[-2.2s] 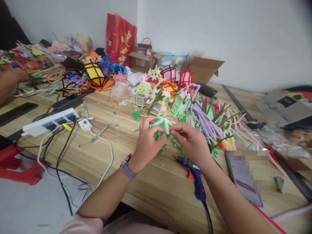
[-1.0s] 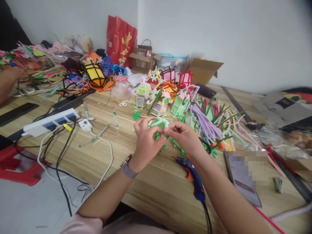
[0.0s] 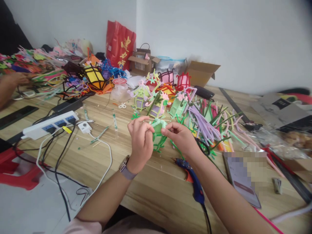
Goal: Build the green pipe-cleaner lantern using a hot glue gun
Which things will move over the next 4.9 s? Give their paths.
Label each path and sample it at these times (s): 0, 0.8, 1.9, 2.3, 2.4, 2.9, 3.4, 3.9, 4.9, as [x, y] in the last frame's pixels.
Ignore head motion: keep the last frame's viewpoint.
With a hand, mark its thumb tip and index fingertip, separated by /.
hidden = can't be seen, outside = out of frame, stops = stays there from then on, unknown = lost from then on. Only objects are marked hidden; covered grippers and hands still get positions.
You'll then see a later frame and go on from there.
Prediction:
left hand: [147, 130]/[154, 134] [140, 124]/[142, 132] [142, 121]/[149, 125] [152, 122]/[158, 120] [155, 123]/[161, 121] [160, 122]/[162, 121] [161, 121]/[162, 121] [160, 121]/[161, 121] [151, 124]/[155, 122]
right hand: [159, 129]/[165, 133] [159, 129]/[163, 133] [160, 130]/[162, 132] [160, 130]/[162, 131] [160, 130]/[161, 132] [159, 131]/[161, 133] [170, 129]/[169, 133] [165, 138]/[165, 134] [168, 136]/[167, 139]

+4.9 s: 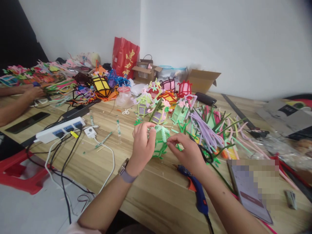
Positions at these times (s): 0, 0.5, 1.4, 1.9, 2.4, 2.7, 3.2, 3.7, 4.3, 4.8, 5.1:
left hand: [152, 130]/[156, 128] [161, 143]/[161, 139] [161, 143]/[163, 141] [161, 143]/[163, 142] [161, 144]/[163, 142] [162, 144]/[164, 143] [152, 133]/[155, 140] [144, 145]/[147, 145] [156, 124]/[154, 130] [162, 130]/[165, 126] [164, 127]/[164, 127]
right hand: [169, 142]/[168, 145] [169, 142]/[168, 143] [167, 144]/[170, 149] [165, 144]/[169, 142] [167, 144]/[167, 141] [168, 144]/[167, 142] [167, 145]/[168, 138] [172, 152]/[169, 154] [167, 132]/[168, 132] [164, 132]/[166, 134] [166, 132]/[168, 136]

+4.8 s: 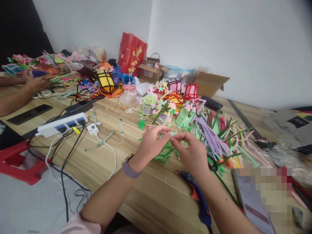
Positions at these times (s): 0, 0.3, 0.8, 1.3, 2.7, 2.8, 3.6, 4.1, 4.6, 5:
green pipe-cleaner lantern: [163, 148] [164, 148] [160, 152] [161, 148] [157, 140] stops
blue hot glue gun: [197, 189] [197, 189] [197, 189] [197, 189] [198, 189] [199, 189] [195, 159] [199, 161] [196, 162] [199, 166]
long translucent glue stick: hidden hidden hidden hidden hidden hidden hidden hidden [261, 196] outside
left hand: [169, 134]/[172, 131] [172, 132]/[171, 131] [168, 144]/[166, 138] [170, 137]/[167, 132] [171, 124]/[164, 121] [170, 122]/[164, 119] [202, 165]/[195, 169] [203, 167]/[197, 174] [201, 166]/[199, 171] [202, 170]/[202, 175]
right hand: [172, 137]/[173, 139] [174, 137]/[176, 141] [202, 155]/[201, 158] [206, 158]/[202, 158] [199, 204]/[206, 202] [200, 203]/[208, 203] [212, 148]/[209, 155] [197, 131]/[199, 131] [222, 160]/[225, 171] [229, 191]/[233, 194]

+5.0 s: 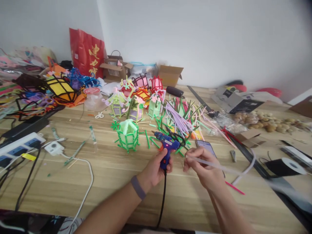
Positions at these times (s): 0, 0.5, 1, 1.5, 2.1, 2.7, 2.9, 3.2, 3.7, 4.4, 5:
blue hot glue gun: [167, 146] [168, 145] [174, 150] [172, 149] [173, 150] [172, 149] [171, 148] [177, 153] [180, 157] stops
long translucent glue stick: [246, 176] [224, 186] [222, 192] [222, 190] [229, 188] [229, 189] [232, 187] [233, 204] [223, 187] [235, 206] [201, 170]
left hand: [168, 148]/[172, 153] [169, 149]/[171, 157] [173, 155]/[174, 164] [173, 156]/[174, 165] [175, 158]/[174, 170] [173, 157]/[175, 169] [172, 156]/[173, 168] [179, 162]/[176, 173] [183, 166]/[179, 176] stops
right hand: [186, 156]/[189, 158] [181, 154]/[186, 158] [183, 160]/[191, 164] [190, 164]/[196, 167] [190, 163]/[196, 165] [188, 163]/[195, 160] [195, 162]/[201, 151] [209, 177]/[196, 154] [202, 172]/[192, 160] [196, 173]/[189, 162] [196, 167]/[210, 186]

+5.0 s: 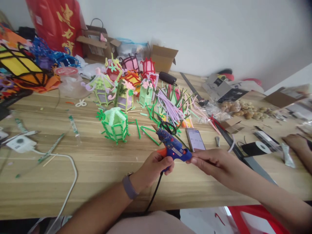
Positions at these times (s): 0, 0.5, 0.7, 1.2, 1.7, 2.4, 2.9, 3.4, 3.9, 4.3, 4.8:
long translucent glue stick: [193, 160] [192, 158] [192, 159] [192, 159] [192, 158] [192, 158] [192, 155] [192, 155] [191, 155] [192, 155] [216, 167]
left hand: [173, 157]/[171, 164] [174, 157]/[170, 169] [175, 157]/[170, 169] [176, 159]/[171, 170] [177, 160]/[171, 169] [176, 159]/[172, 171] [176, 160]/[171, 168] [174, 159]/[171, 168] [175, 158]/[171, 168] [175, 159]/[171, 171] [179, 160]/[177, 157]
right hand: [188, 158]/[200, 174] [187, 157]/[192, 171] [185, 156]/[198, 174] [187, 157]/[199, 174] [187, 157]/[194, 167] [189, 154]/[182, 143] [188, 156]/[185, 141] unknown

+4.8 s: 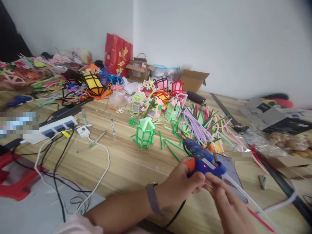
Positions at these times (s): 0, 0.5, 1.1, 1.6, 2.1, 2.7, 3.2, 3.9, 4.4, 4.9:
green pipe-cleaner lantern: [145, 133] [146, 132] [152, 134] [150, 138] [151, 139] [153, 138] stops
blue hot glue gun: [203, 161] [200, 152] [194, 144] [189, 142] [182, 145] [179, 142] [178, 141] [180, 142] [183, 143] [184, 142]
long translucent glue stick: [251, 200] [234, 173] [224, 161] [216, 151] [208, 152] [204, 150] [204, 148] [209, 151] [214, 150] [218, 151]
left hand: [205, 174]/[202, 176] [145, 142]/[144, 135] [149, 136]/[147, 124] [144, 127]/[146, 121] [148, 129]/[150, 130] [150, 130]/[151, 127] [149, 131]/[151, 127] [150, 131]/[152, 129] stops
right hand: [217, 189]/[207, 187] [202, 151]/[194, 149] [195, 141]/[186, 141] [188, 140]/[180, 139] [179, 143]/[172, 145] [175, 140]/[170, 144] [173, 138]/[171, 145] [173, 140]/[171, 149] [175, 140]/[176, 153] [176, 140]/[178, 154]

